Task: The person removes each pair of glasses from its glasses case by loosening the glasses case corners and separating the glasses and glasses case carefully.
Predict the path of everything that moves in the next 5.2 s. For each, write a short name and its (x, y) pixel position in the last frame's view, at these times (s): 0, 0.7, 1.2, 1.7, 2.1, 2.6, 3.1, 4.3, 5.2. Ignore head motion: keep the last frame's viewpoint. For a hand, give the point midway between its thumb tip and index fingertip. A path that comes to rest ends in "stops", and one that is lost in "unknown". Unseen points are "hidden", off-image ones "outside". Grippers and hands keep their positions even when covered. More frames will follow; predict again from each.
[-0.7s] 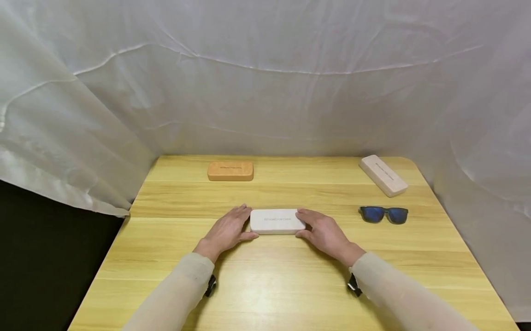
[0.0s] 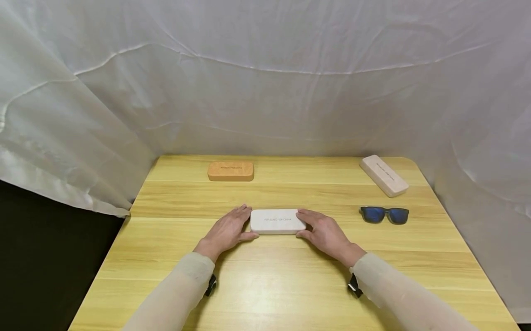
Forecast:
right hand: (298, 224) (298, 221) (298, 214) (301, 202) (302, 199) (301, 199) (303, 200) (303, 218) (301, 221)

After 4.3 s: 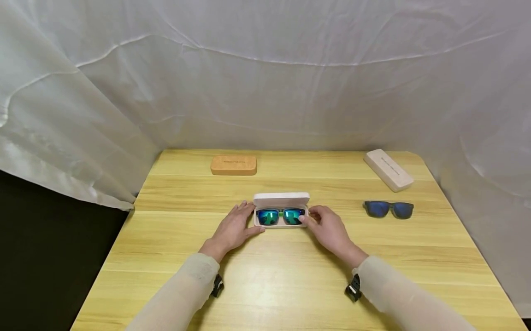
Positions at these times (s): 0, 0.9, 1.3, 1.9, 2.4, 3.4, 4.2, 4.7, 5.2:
right hand: (307, 213) (304, 215) (304, 215) (304, 215) (304, 215) (290, 213) (286, 210) stops

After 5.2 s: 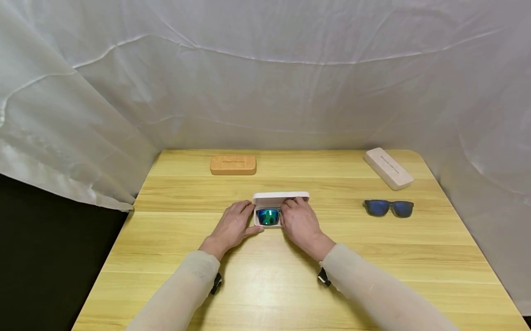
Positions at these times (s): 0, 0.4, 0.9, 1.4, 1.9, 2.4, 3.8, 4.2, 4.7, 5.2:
sunglasses with green-blue lenses and green arms: (278, 216) (279, 216) (280, 214) (283, 216) (281, 215) (286, 218) (386, 224) (396, 224) stops
right hand: (285, 211) (286, 213) (287, 214) (289, 214) (289, 215) (293, 214) (393, 228) (404, 226) (402, 224) (398, 221)

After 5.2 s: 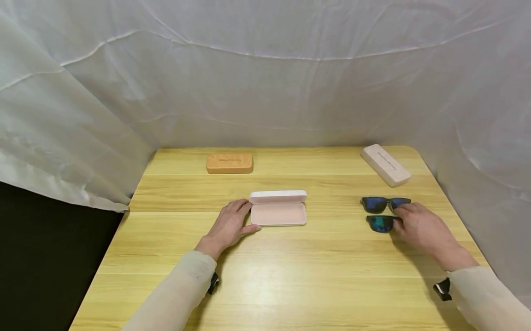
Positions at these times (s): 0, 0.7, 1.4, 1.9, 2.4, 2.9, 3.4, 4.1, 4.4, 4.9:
right hand: (395, 217) (365, 207) (326, 204) (310, 199) (308, 196) (306, 198) stops

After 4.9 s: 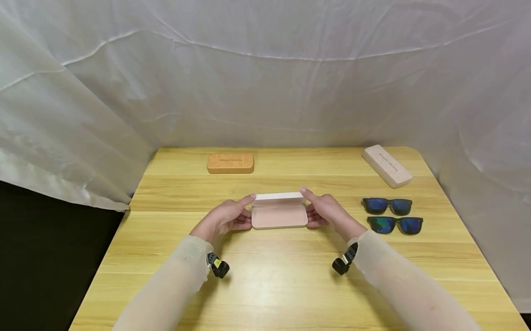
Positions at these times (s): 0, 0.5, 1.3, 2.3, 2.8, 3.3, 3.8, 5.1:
left hand: (257, 206) (257, 206) (256, 207) (256, 212) (256, 213) (255, 220) (255, 215) (272, 228)
right hand: (304, 201) (304, 201) (305, 203) (305, 207) (305, 209) (304, 216) (304, 215) (295, 225)

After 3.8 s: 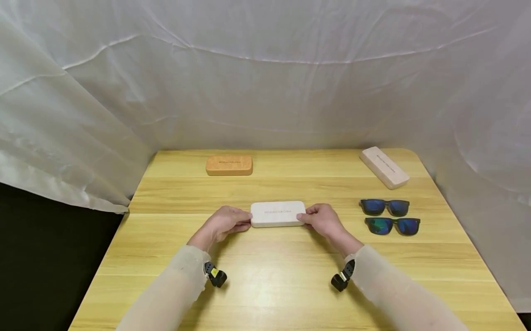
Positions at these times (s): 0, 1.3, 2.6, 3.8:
white glasses case: (278, 214) (277, 214) (280, 188) (279, 167)
left hand: (253, 216) (271, 229) (277, 204) (274, 179)
right hand: (302, 216) (293, 226) (290, 203) (289, 181)

